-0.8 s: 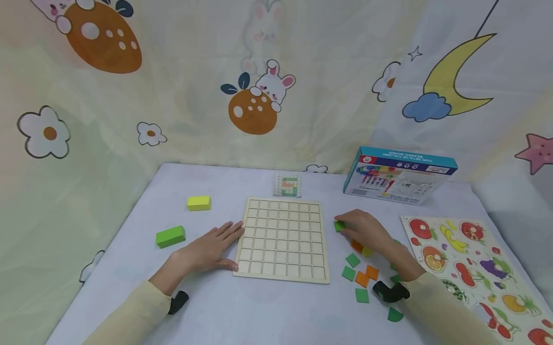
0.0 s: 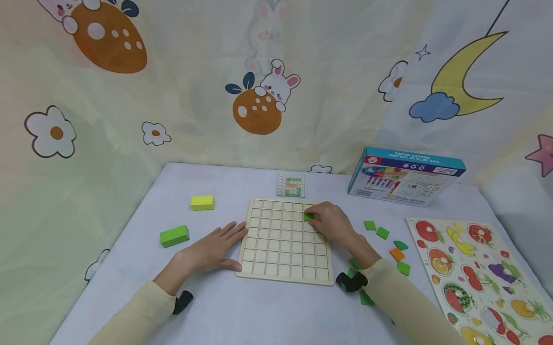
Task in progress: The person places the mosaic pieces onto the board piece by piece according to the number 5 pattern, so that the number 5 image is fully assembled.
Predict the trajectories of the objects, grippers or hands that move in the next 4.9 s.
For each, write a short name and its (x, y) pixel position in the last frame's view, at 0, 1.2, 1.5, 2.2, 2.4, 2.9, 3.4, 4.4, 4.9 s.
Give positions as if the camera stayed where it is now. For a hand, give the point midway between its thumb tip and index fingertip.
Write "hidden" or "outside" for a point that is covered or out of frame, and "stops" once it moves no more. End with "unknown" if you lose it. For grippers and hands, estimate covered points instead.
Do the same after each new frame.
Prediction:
light green square tile: (370, 225) (366, 223) (328, 217) (298, 215) stops
light green square tile: (383, 233) (383, 233) (383, 233) (383, 233) (383, 233) (383, 233) (383, 231) (288, 216) (287, 214)
right hand: (308, 217) (367, 224) (330, 216) (297, 216) (304, 215) (374, 227) (384, 231) (287, 215) (286, 214)

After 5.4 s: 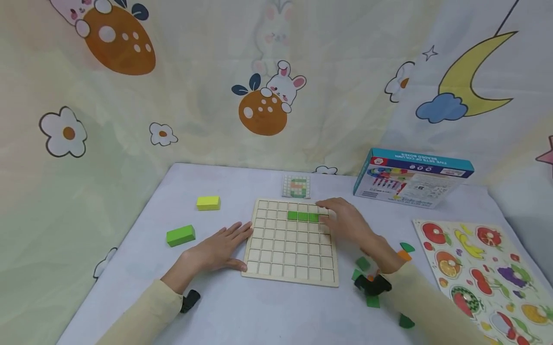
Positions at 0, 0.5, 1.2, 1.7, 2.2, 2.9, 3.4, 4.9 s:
dark green quarter-circle tile: (407, 247) (407, 247) (404, 243) (399, 240) (342, 216) (281, 213) stops
right hand: (321, 212) (400, 246) (407, 246) (399, 242) (343, 215) (278, 214) (281, 215) (365, 246)

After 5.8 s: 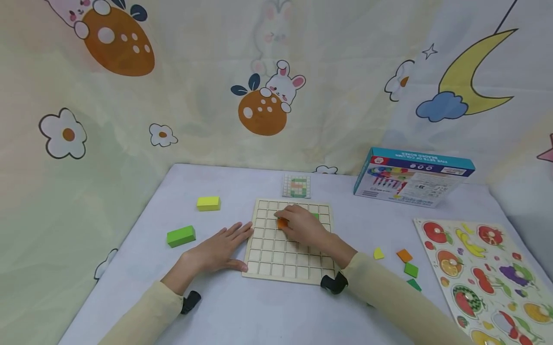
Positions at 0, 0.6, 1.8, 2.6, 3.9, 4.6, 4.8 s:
orange square tile: (404, 256) (404, 256) (404, 256) (351, 230) (281, 233) stops
right hand: (280, 223) (279, 224) (402, 249) (347, 230) (276, 235) (354, 253) (373, 268)

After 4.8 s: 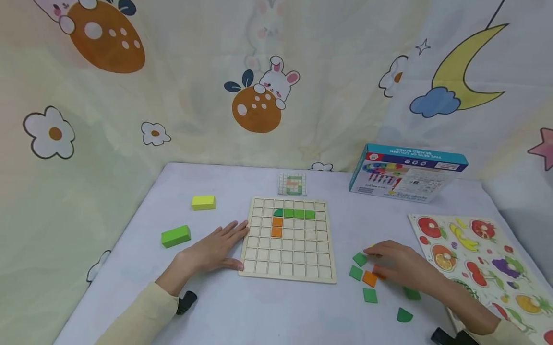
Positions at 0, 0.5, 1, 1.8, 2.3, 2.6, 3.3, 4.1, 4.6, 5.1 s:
orange square tile: (380, 272) (379, 270) (335, 244) (287, 232) stops
orange square tile: (370, 279) (370, 279) (370, 279) (370, 279) (370, 279) (370, 279) (370, 274) (302, 234) stops
right hand: (369, 264) (379, 274) (334, 246) (286, 234) (331, 238) (363, 268) (368, 277) (299, 235) (296, 235) (337, 235)

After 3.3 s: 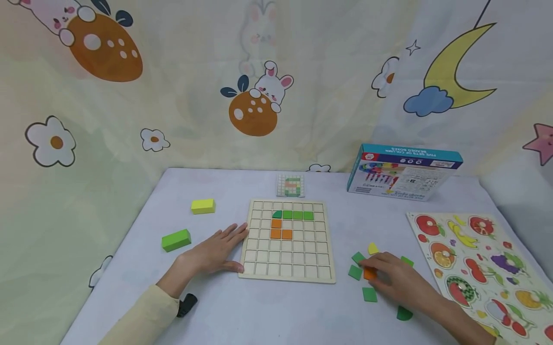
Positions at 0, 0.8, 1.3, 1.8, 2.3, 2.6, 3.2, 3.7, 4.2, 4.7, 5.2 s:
orange square tile: (369, 273) (300, 235) stops
yellow quarter-circle tile: (373, 248) (373, 248) (373, 248) (374, 248) (374, 249) (371, 246) (342, 234) (309, 234) stops
right hand: (367, 276) (298, 236) (294, 236) (335, 235) (373, 251) (369, 248) (340, 235) (305, 234) (308, 232) (356, 249) (357, 261)

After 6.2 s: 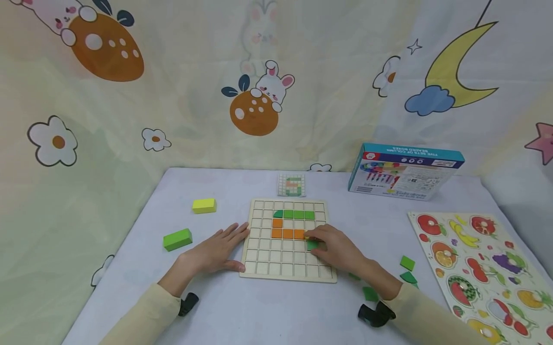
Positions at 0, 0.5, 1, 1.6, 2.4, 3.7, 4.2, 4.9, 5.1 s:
dark green square tile: (354, 276) (354, 276) (356, 270) (342, 258) (312, 256) stops
dark green quarter-circle tile: (409, 278) (409, 278) (409, 278) (409, 278) (409, 278) (407, 275) (395, 273) (376, 268) (372, 266)
right hand: (309, 246) (325, 240) (353, 271) (339, 260) (308, 259) (404, 275) (391, 273) (373, 268) (367, 266)

